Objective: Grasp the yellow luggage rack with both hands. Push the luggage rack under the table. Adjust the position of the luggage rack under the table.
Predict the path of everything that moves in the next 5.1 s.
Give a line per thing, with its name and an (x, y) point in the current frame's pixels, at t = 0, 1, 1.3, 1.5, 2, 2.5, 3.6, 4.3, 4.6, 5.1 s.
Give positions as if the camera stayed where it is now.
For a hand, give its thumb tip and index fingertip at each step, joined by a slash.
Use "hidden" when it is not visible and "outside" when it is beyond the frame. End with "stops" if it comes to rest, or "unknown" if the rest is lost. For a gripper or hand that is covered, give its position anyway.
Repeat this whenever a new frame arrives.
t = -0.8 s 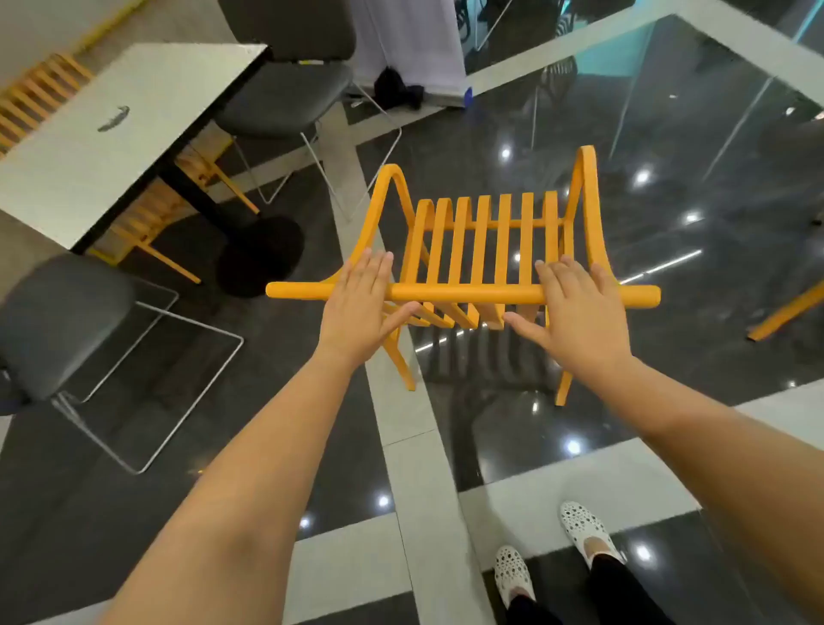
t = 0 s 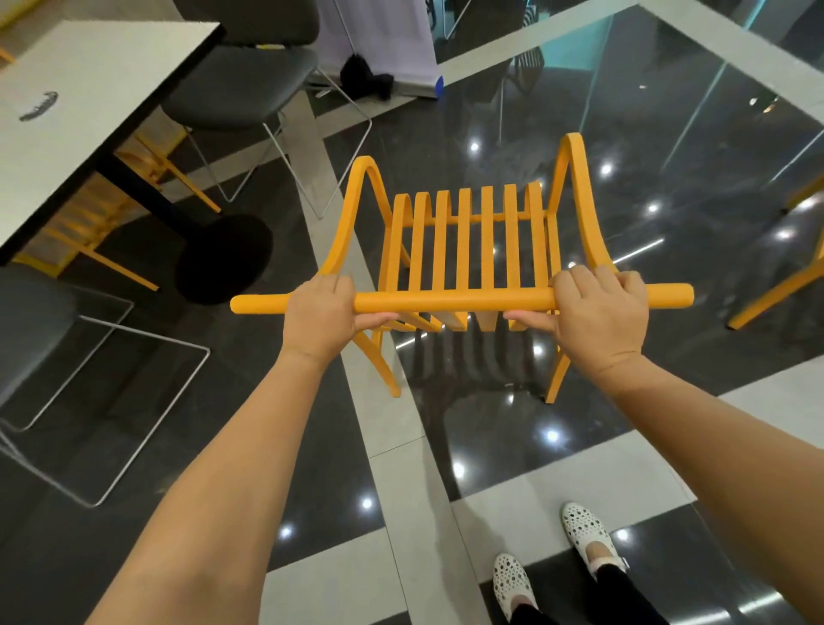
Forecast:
yellow slatted chair-like luggage rack: (463, 262) (439, 195) (422, 164) (406, 136) (365, 96) (295, 80) (268, 92) (216, 94) (193, 96) (169, 92)
left hand: (393, 310)/(342, 308) (409, 255)/(359, 290) (404, 219)/(361, 259) (399, 189)/(361, 233) (361, 149)/(332, 193) (294, 120)/(274, 167) (270, 133)/(252, 182) (215, 123)/(199, 166) (192, 119)/(177, 162) (167, 119)/(152, 162)
right hand: (512, 303)/(572, 295) (497, 217)/(533, 187) (475, 178)/(506, 144) (461, 147)/(485, 116) (412, 103)/(428, 82) (336, 80)/(350, 66) (311, 94)/(322, 79) (257, 84)/(272, 74) (237, 87)/(250, 73) (209, 84)/(224, 70)

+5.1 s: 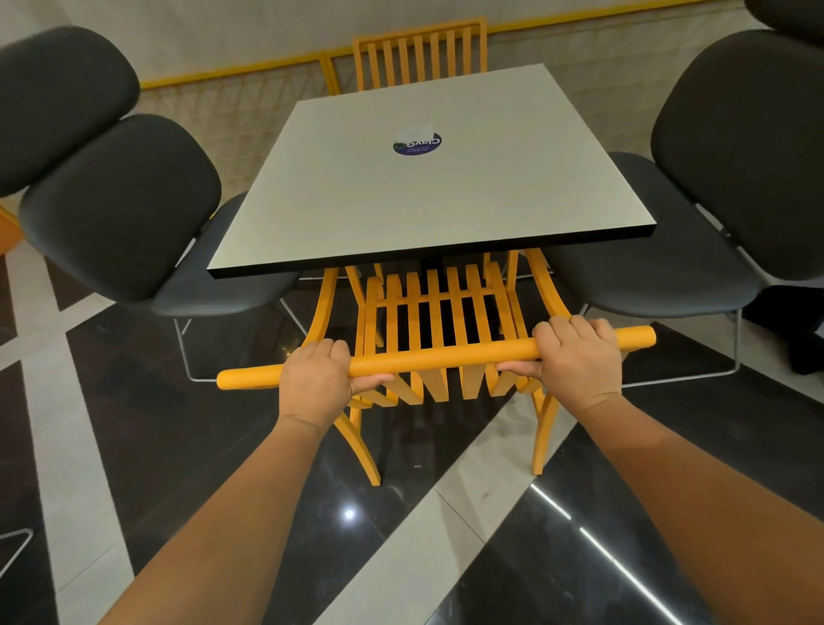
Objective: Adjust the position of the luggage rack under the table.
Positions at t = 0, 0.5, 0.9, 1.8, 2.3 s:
yellow slatted chair-like luggage rack: (436, 330) (435, 329) (426, 338) (441, 328) (453, 324)
left hand: (389, 365)/(336, 371) (382, 367)/(329, 374) (335, 372)/(287, 368) (380, 364)/(328, 371) (409, 364)/(354, 374)
right hand: (501, 353)/(552, 340) (497, 358)/(543, 345) (443, 373)/(494, 364) (488, 359)/(539, 348) (520, 347)/(569, 333)

